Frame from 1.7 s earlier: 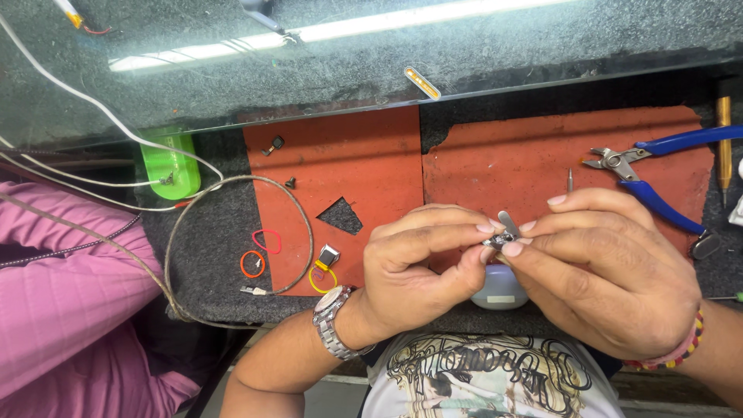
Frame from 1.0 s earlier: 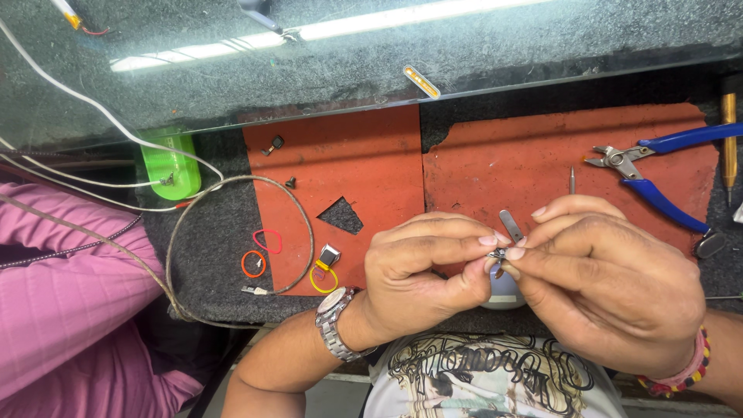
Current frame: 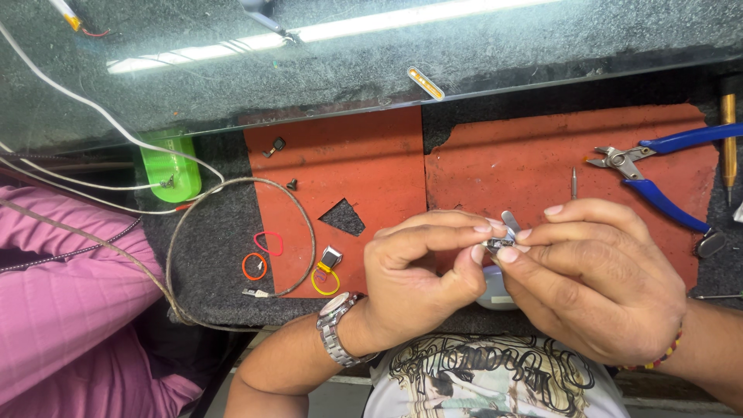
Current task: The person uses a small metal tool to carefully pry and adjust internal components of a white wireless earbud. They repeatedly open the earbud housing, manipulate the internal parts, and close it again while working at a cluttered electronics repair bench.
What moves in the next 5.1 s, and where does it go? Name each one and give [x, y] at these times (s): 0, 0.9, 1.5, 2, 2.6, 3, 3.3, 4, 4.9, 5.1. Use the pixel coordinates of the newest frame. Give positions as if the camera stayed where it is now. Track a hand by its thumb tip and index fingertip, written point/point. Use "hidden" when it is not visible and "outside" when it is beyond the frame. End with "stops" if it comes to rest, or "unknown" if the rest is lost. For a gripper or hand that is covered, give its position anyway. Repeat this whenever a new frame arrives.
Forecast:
white wireless earbud: [498, 243] [504, 241] [497, 244] [497, 243] [501, 243] [502, 243] [502, 244] [492, 228] [494, 229] [498, 234]
thin metal pry blade: hidden hidden [536, 223] [518, 238] [516, 243] [515, 242] [515, 243] [539, 216] [524, 236] [517, 242]
left hand: [481, 250]/[488, 233] [484, 246]/[496, 238] [476, 237]/[489, 225] [471, 234]/[489, 221] [481, 240]/[497, 232] [482, 241]/[496, 231] [482, 243]/[496, 230] [476, 233]/[483, 214] [477, 234]/[486, 219] [478, 240]/[487, 225]
right hand: [511, 267]/[505, 260] [520, 253]/[524, 243] [534, 230]/[553, 210] [529, 248]/[540, 226] [529, 249]/[537, 228] [523, 255]/[532, 235] [522, 255]/[530, 239] [543, 224]/[557, 197] [540, 242]/[541, 217] [534, 252]/[533, 230]

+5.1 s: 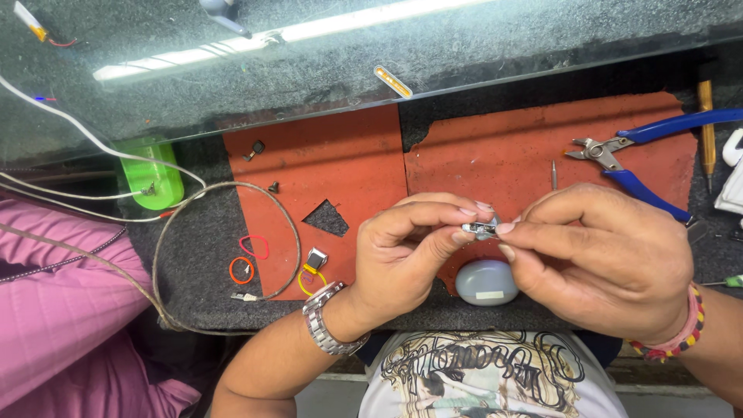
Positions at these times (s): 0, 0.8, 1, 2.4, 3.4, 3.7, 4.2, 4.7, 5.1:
white wireless earbud: [481, 229] [483, 242] [482, 243] [487, 246] [480, 237] [481, 243] [487, 255] stops
left hand: [462, 235]/[469, 220] [464, 246]/[474, 234] [467, 247]/[474, 234] [473, 250]/[473, 238] [465, 246]/[466, 228] [465, 246]/[475, 233] [471, 258]/[476, 243] stops
right hand: [516, 245]/[513, 223] [513, 258]/[509, 233] [512, 261]/[508, 237] [503, 270]/[497, 252] [496, 267]/[490, 250] [510, 255]/[507, 236] [514, 259]/[510, 239] [533, 282]/[509, 251] [529, 267]/[503, 240]

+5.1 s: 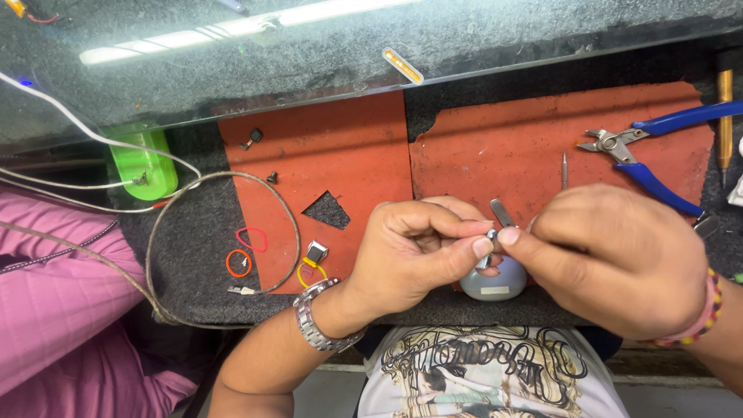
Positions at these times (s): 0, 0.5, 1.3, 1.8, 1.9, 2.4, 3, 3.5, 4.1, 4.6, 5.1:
white wireless earbud: [488, 248] [489, 255] [492, 270] [487, 265] [487, 264] [491, 282] [491, 296] [489, 297] [482, 231] [466, 224] [468, 237]
thin metal pry blade: hidden hidden hidden hidden hidden [514, 269] [515, 286] [513, 288] [546, 215] [529, 214] [505, 230]
left hand: [476, 248]/[484, 239] [479, 249]/[493, 241] [484, 264]/[496, 257] [482, 255]/[496, 249] [481, 251]/[494, 247] [490, 268]/[502, 264] [491, 282]/[503, 280] [488, 283]/[500, 282] [470, 239]/[494, 210] [480, 238]/[481, 214] [482, 245]/[480, 225]
right hand: [536, 262]/[511, 234] [523, 253]/[519, 234] [532, 265]/[524, 247] [541, 267]/[519, 247] [544, 272]/[521, 246] [548, 284]/[516, 258] [544, 293]/[515, 273] [543, 293]/[514, 274] [524, 231]/[516, 220] [519, 221]/[516, 207] [517, 239]/[511, 224]

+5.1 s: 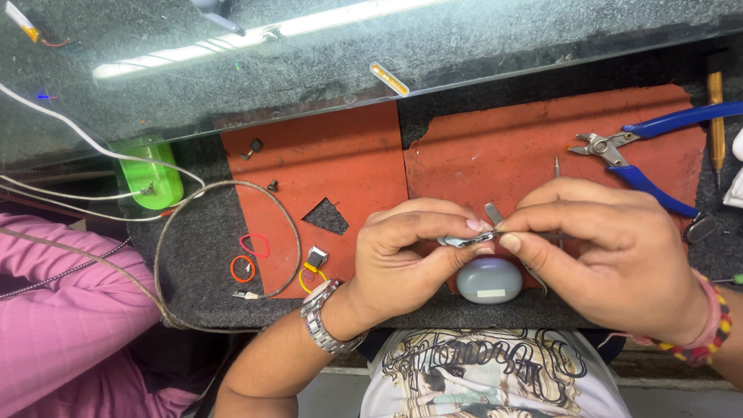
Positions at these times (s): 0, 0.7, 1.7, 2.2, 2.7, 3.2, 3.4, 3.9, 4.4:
white wireless earbud: [464, 240] [456, 234] [459, 246] [453, 234] [452, 250] [455, 261] [453, 259] [453, 267] [461, 275]
thin metal pry blade: [500, 233] [497, 238] [500, 253] [519, 235] [505, 255] [508, 260] [510, 261] [508, 277] [512, 284]
left hand: [478, 248]/[475, 229] [475, 254]/[448, 169] [474, 262]/[463, 205] [471, 254]/[458, 190] [462, 277]/[463, 204] [467, 288]/[463, 212] [467, 284]/[460, 213] [465, 289]/[460, 226] [472, 298]/[469, 233]
right hand: [513, 242]/[507, 227] [513, 250]/[503, 239] [522, 257]/[500, 256] [526, 240]/[529, 222] [518, 258]/[523, 237] [520, 263]/[526, 242] [521, 265]/[528, 243] [525, 279]/[527, 258] [527, 285]/[529, 262]

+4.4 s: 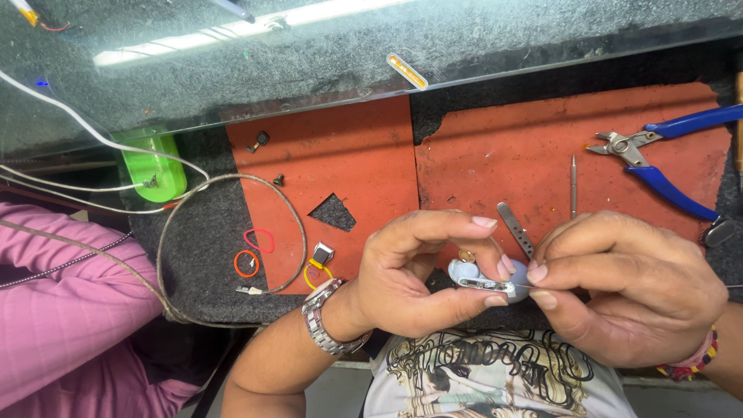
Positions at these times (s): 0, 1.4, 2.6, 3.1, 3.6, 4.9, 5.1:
white wireless earbud: [472, 276] [480, 251] [468, 213] [470, 231] [472, 236] [496, 210] [495, 209]
thin metal pry blade: [525, 287] [509, 214] [526, 204] [519, 230] [521, 252] [551, 190] [556, 193]
left hand: [483, 300]/[482, 234] [501, 261]/[494, 209] [475, 239]/[476, 173] [478, 253]/[471, 221] [477, 260]/[468, 227] [480, 220]/[474, 134] [478, 221]/[475, 139]
right hand: [541, 288]/[544, 265] [528, 250]/[511, 237] [550, 231]/[535, 215] [540, 236]/[544, 219] [539, 254]/[545, 238] [516, 212]/[512, 166] [516, 223]/[519, 169]

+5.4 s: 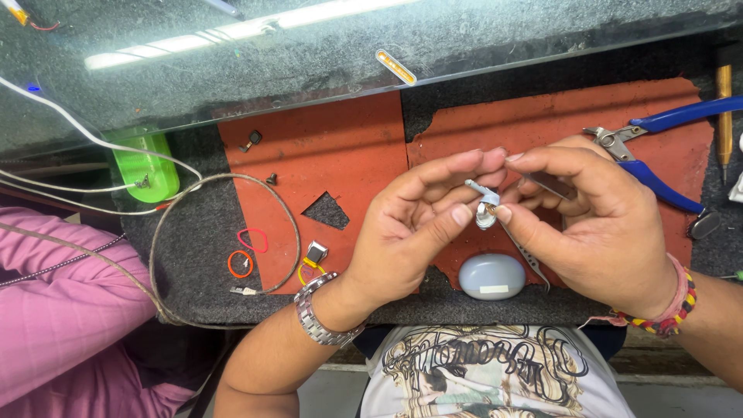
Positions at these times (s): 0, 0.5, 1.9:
left hand: [464, 213]/[473, 157] [461, 206]/[465, 204] [464, 206]/[461, 194]
right hand: [509, 216]/[514, 162] [506, 219]/[521, 163] [526, 207]/[541, 156]

